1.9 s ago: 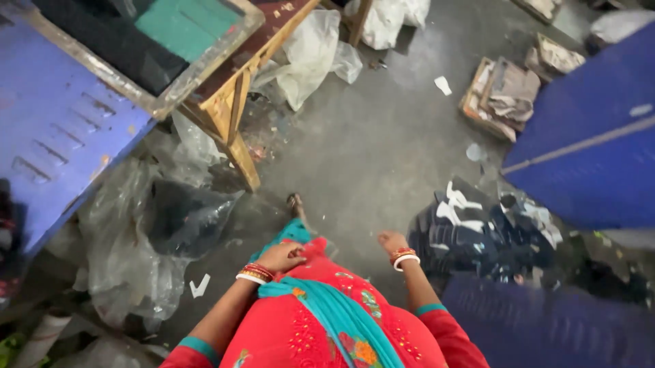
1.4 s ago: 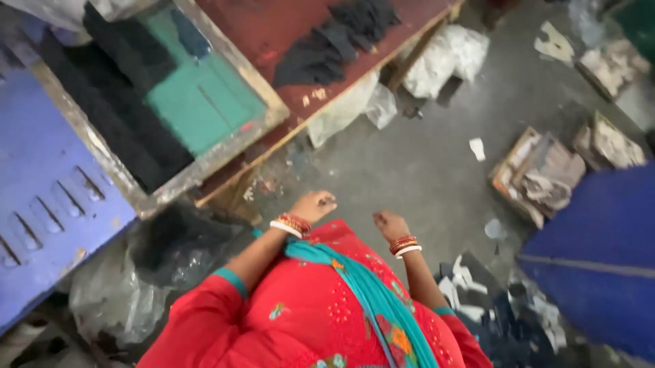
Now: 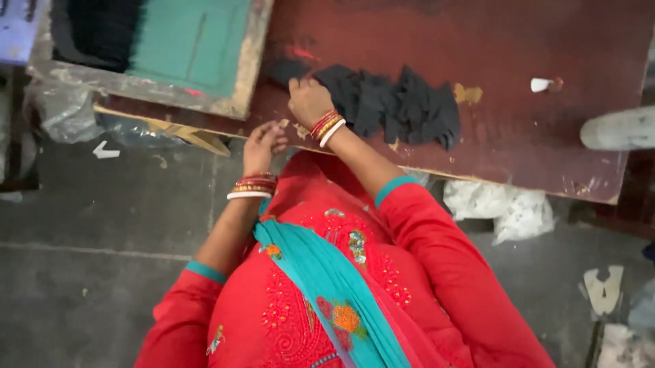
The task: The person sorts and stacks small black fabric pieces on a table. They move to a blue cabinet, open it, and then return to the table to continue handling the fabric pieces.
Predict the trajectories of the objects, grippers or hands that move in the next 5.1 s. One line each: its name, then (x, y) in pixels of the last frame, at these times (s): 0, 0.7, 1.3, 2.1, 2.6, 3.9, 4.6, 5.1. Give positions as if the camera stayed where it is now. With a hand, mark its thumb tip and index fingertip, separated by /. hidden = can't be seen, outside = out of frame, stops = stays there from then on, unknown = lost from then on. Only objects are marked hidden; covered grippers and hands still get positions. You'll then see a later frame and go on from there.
stack of black fabric pieces: (422, 108) (359, 105) (368, 118) (357, 97) (343, 91) (330, 94) (347, 115) (355, 123)
left hand: (274, 134)/(277, 129) (352, 105)/(347, 120) (382, 126)/(383, 139) (338, 97)/(338, 109) (335, 81)/(342, 104) (346, 123)/(349, 115) (349, 124)/(350, 124) (371, 132)/(371, 130)
right hand: (294, 96)/(296, 91) (425, 118)/(452, 122) (428, 141)/(441, 131) (448, 59)/(441, 43) unknown

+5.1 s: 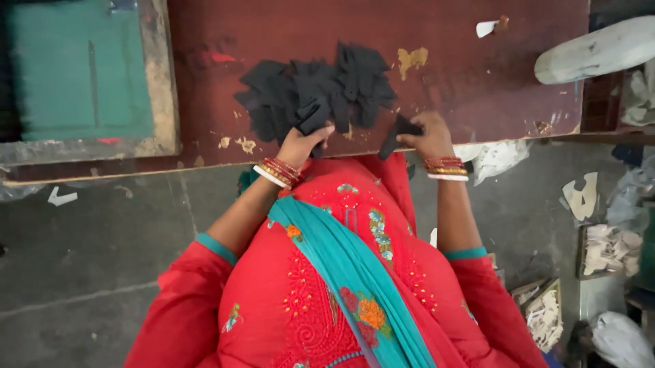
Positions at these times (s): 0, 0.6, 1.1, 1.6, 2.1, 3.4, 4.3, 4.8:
stack of black fabric pieces: (312, 116) (308, 110) (323, 117) (306, 107) (291, 105) (256, 107) (307, 133) (281, 125)
left hand: (329, 130)/(329, 127) (323, 122)/(323, 129) (321, 115)/(335, 115) (324, 118)/(321, 121) (306, 118)/(306, 120) (277, 115)/(275, 118) (317, 162)/(319, 139) (295, 142)/(297, 131)
right hand: (400, 140)/(411, 126) (363, 99)/(356, 71) (347, 134)/(337, 115) (383, 108)/(391, 91) (364, 106)/(353, 87) (320, 119)/(307, 84) (316, 149)/(301, 132) (360, 84)/(361, 50)

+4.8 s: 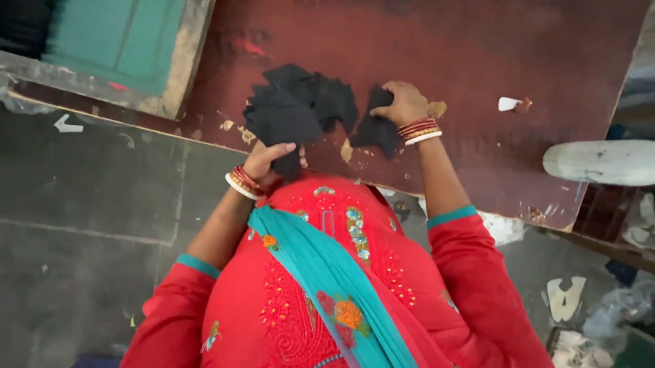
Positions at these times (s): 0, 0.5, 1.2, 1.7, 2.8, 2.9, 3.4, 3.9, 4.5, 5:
stack of black fabric pieces: (283, 128) (290, 132) (265, 154) (270, 133) (270, 35) (273, 24) (270, 32) (277, 31) outside outside
left hand: (290, 147)/(297, 138) (306, 148)/(304, 140) (287, 164)/(281, 157) (297, 159)/(296, 134) (272, 59)/outside (273, 49)/outside (278, 56)/outside (281, 48)/(254, 2) (58, 38)/outside outside
right hand: (374, 117)/(385, 86) (378, 143)/(386, 113) (375, 156)/(382, 135) (300, 158)/(278, 148) (276, 57)/outside (280, 54)/outside (271, 64)/(270, 11) (274, 49)/(272, 20) outside outside

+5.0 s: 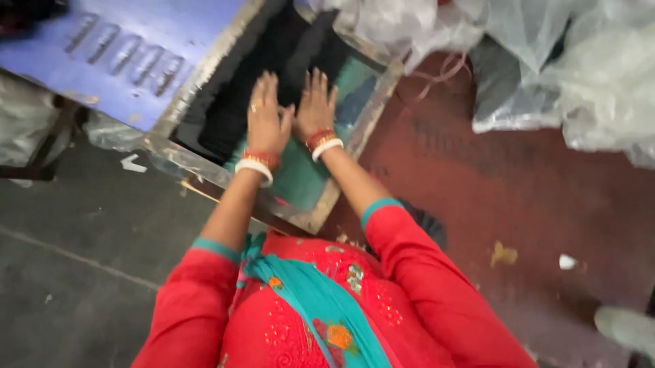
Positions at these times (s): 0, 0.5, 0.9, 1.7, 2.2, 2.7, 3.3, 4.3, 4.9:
stack of black fabric pieces: (294, 87) (303, 113) stops
stack of black fabric pieces: (423, 225) (423, 225) (425, 235) (431, 255) (426, 259) (434, 255) (479, 251) (465, 248) (465, 239)
left hand: (291, 109)/(271, 76) (357, 184)/(345, 168) (396, 243)/(372, 222) (385, 240)/(370, 221) (409, 248)/(373, 227) (412, 255)/(384, 230) (430, 249)/(425, 212) (418, 234)/(416, 206) (427, 230)/(418, 202)
right hand: (285, 107)/(313, 72) (445, 195)/(456, 182) (429, 243)/(433, 202) (423, 258)/(403, 215) (409, 269)/(409, 221) (414, 266)/(423, 221) (442, 250)/(452, 199) (428, 237)/(445, 201) (444, 233)/(458, 201)

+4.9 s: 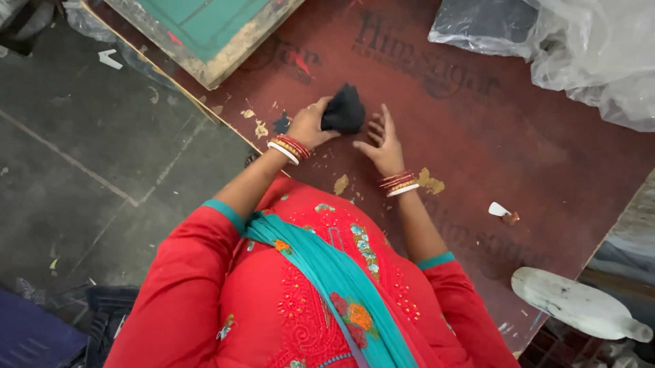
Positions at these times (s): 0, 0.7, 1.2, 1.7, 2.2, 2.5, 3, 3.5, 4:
stack of black fabric pieces: (344, 110) (336, 100) (333, 105) (341, 127) (354, 125) (351, 129) (368, 121) (343, 131) (341, 125)
left hand: (339, 134)/(334, 99) (342, 125)/(333, 107) (331, 125)/(319, 99) (336, 146)/(345, 123) (337, 139)/(341, 104) (340, 143)/(337, 120) (352, 161)/(341, 120) (347, 151)/(336, 114) (350, 144)/(330, 82)
right hand: (358, 143)/(379, 110) (357, 119)/(370, 116) (386, 109)/(397, 105) (349, 128)/(358, 108) (345, 145)/(372, 92) (342, 149)/(363, 96) (351, 130)/(353, 114) (341, 145)/(344, 126) (334, 135)/(336, 122)

